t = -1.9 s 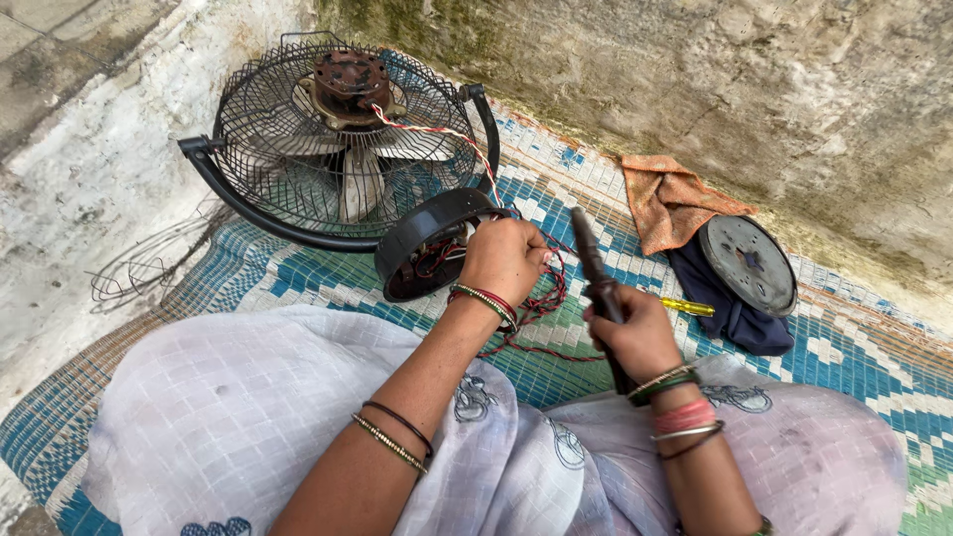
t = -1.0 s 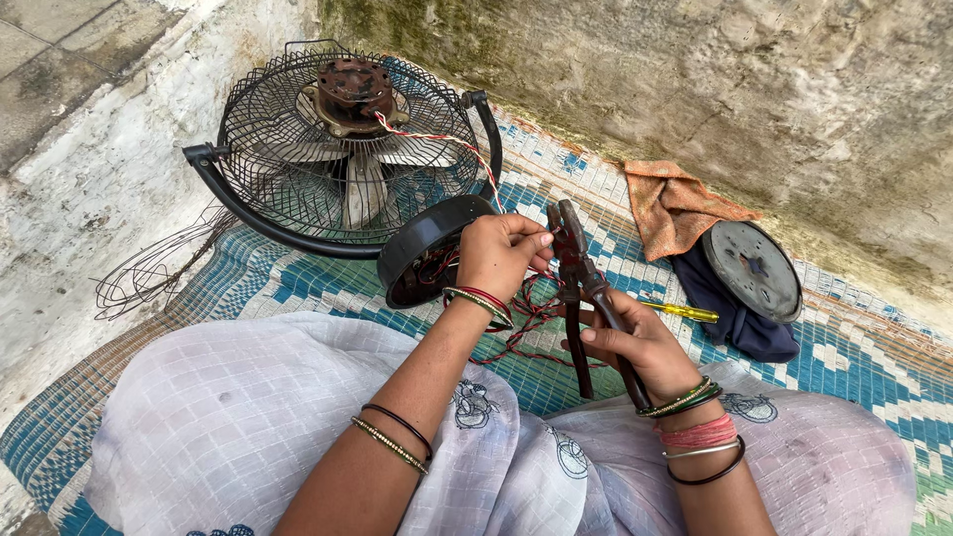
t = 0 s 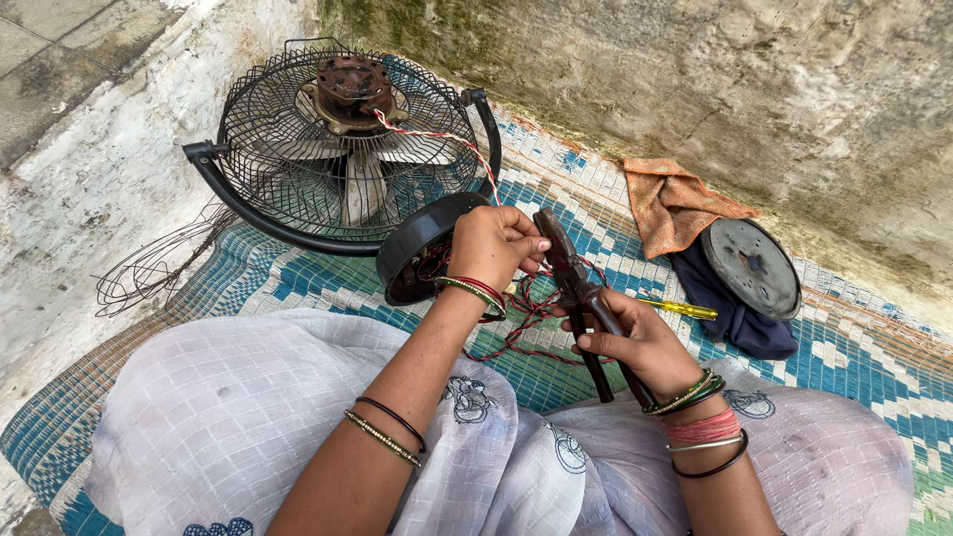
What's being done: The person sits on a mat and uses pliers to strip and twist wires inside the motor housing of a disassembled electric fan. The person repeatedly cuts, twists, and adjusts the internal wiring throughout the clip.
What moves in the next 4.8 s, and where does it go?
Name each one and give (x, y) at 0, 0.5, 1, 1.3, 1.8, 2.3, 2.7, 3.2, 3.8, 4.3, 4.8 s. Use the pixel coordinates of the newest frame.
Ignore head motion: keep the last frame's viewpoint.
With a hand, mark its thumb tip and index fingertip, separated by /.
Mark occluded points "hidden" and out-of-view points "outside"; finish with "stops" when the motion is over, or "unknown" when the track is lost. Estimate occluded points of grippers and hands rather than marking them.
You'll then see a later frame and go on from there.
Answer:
dark metal pliers: (578, 289) (582, 293) (573, 295) (646, 293) (571, 320) stops
left hand: (546, 244)/(540, 241) (547, 244)/(540, 242) (540, 246)/(538, 246) (541, 232)/(543, 232) (551, 246)/(555, 238) (559, 258)/(564, 251) (553, 255)/(561, 252) (560, 260)/(565, 258) (558, 260)/(563, 258) (558, 259)/(564, 257) (566, 262)/(570, 258)
right hand: (582, 344)/(566, 307) (587, 342)/(575, 320) (567, 333)/(564, 324) (632, 321)/(633, 312) (582, 281)/(592, 269) (581, 258)/(586, 253) (577, 271)/(585, 255) (583, 257)/(580, 253) (593, 257)/(595, 257) (580, 256)/(577, 257) (578, 261)/(585, 262)

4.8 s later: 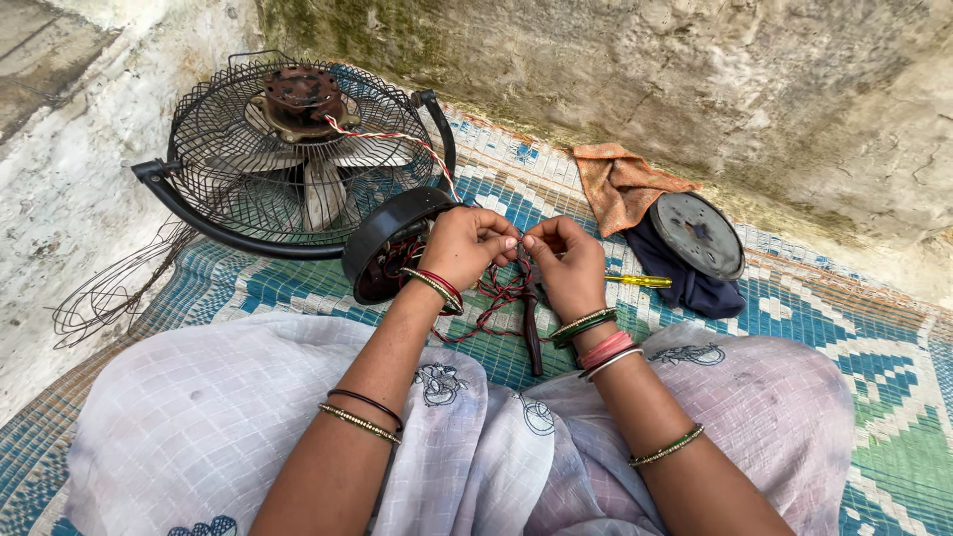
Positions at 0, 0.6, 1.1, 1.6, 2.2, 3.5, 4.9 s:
black electric fan with round base: (322, 179) (322, 179) (326, 165) (319, 117) (342, 114) (336, 103) (322, 105)
red and black twisted power cord: (500, 295) (509, 297) (489, 286) (484, 259) (498, 270) (470, 256) (462, 263)
left hand: (514, 242)/(517, 238) (411, 228)/(304, 177) (416, 247)/(338, 248) (412, 155)/(398, 126) (390, 46)/(373, 43) (380, 18)/(364, 19) (376, 24)/(360, 26)
right hand: (526, 241)/(533, 241) (537, 220)/(543, 222) (504, 242)/(510, 238) (483, 202)/(487, 188) (457, 170)/(471, 142) (438, 137)/(459, 115) (426, 143)/(439, 111)

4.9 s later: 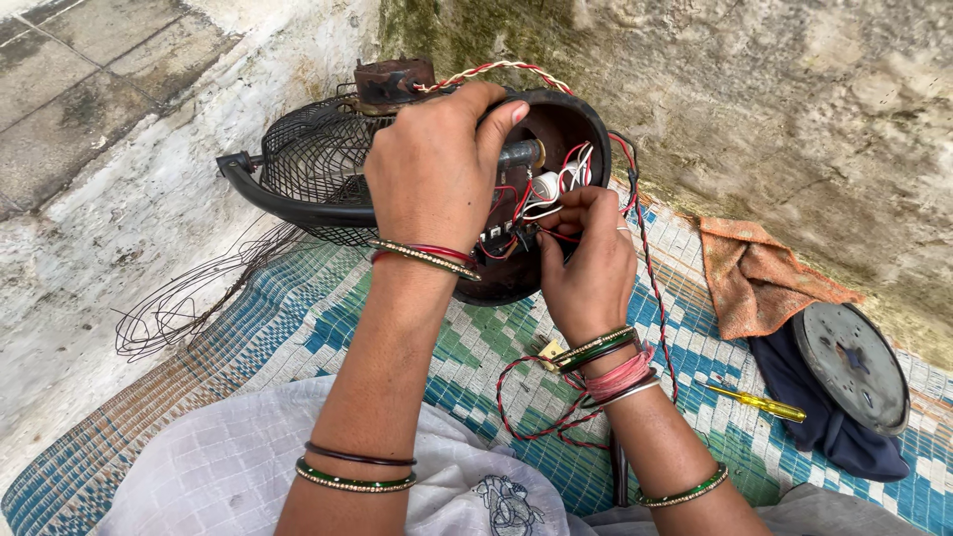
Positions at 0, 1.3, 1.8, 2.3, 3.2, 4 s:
black electric fan with round base: (424, 182) (391, 183) stops
red and black twisted power cord: (566, 409) (548, 423) (546, 427) (545, 427) (553, 415) (570, 402)
right hand: (542, 234)/(570, 201) (539, 234)/(561, 209) (540, 236)/(561, 211) (529, 227)/(568, 208) (534, 234)/(563, 208) (543, 244)/(548, 233)

